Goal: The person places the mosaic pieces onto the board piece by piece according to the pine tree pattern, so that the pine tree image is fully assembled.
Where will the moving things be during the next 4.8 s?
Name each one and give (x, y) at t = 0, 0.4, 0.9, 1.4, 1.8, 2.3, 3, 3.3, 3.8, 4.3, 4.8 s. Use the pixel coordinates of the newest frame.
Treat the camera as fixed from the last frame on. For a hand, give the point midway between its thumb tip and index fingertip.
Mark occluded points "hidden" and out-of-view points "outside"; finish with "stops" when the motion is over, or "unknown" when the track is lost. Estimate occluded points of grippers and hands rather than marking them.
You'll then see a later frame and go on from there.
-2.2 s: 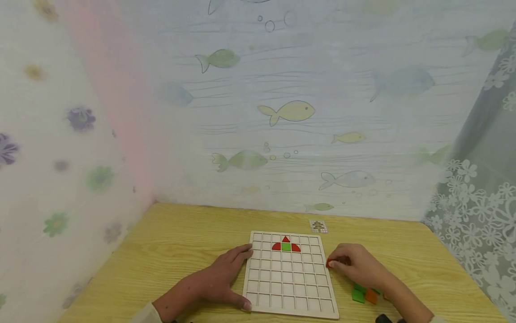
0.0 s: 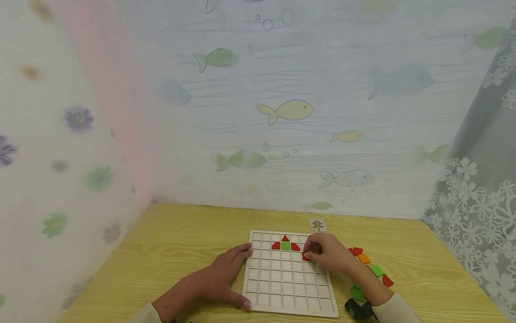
red quarter-circle mosaic piece: (352, 250) (352, 250) (352, 250) (352, 250) (352, 250) (351, 253) (350, 253) (349, 252) (334, 249) (309, 248) (289, 249)
right hand: (302, 254) (308, 252) (325, 248) (344, 243) (348, 246) (348, 253) (348, 251) (346, 250) (330, 247) (307, 246) (287, 248)

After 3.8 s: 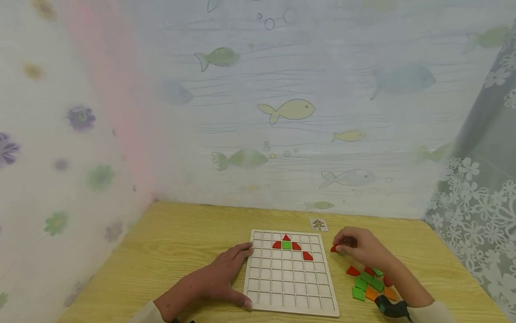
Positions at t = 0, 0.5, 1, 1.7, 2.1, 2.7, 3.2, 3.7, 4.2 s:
red quarter-circle mosaic piece: (335, 249) (310, 247) (290, 248) (268, 249) (267, 252) stops
right hand: (331, 246) (308, 246) (288, 247) (266, 247) (265, 249) (265, 250) (265, 252) (274, 247) (291, 247)

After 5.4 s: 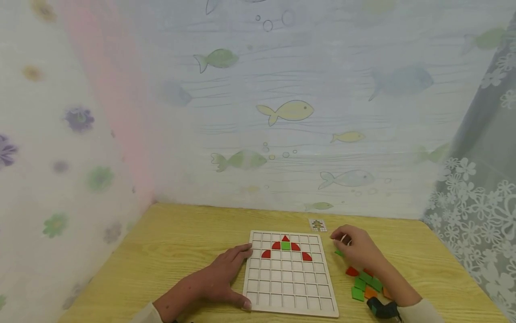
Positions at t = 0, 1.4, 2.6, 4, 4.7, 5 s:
green square mosaic piece: (339, 252) (341, 250) (329, 246) (283, 250) (276, 254) (276, 254)
right hand: (330, 240) (334, 251) (324, 246) (281, 246) (273, 250) (273, 250)

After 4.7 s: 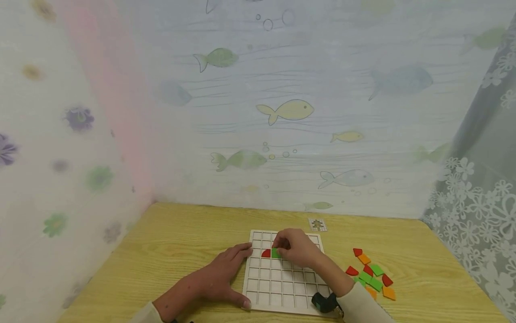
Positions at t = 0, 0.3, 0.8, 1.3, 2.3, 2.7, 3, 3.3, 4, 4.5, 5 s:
green square mosaic piece: hidden hidden hidden hidden (357, 294) (357, 294) (357, 294) (356, 292) (354, 293) (352, 293) (341, 284)
right hand: (273, 249) (273, 250) (274, 252) (289, 253) (330, 261) (340, 271) (349, 286) (351, 290) (348, 292) (346, 290) (336, 280)

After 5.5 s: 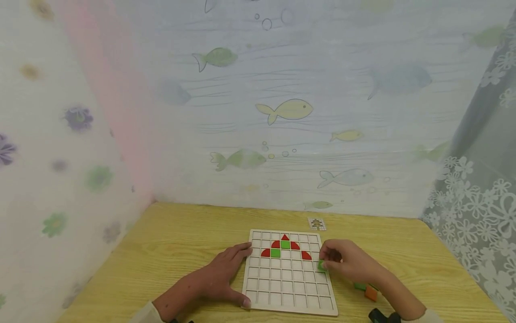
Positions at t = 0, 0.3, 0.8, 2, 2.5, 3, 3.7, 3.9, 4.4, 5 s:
green square mosaic piece: (322, 266) (310, 256) (297, 249) (295, 254) stops
right hand: (318, 263) (308, 254) (295, 247) (294, 251) (304, 252) (324, 253) (354, 254) (357, 255) stops

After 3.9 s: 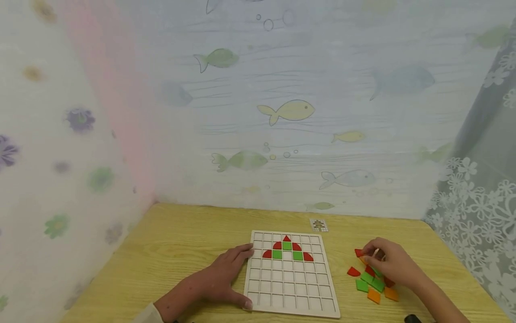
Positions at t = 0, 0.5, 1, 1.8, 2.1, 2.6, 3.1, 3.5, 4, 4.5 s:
orange square mosaic piece: (364, 259) (364, 259) (363, 259) (349, 255) (338, 254) (318, 250) (301, 247) (292, 246) (288, 253) (287, 255)
right hand: (359, 257) (360, 260) (360, 258) (347, 252) (337, 251) (318, 248) (301, 244) (291, 244) (288, 249) (287, 251)

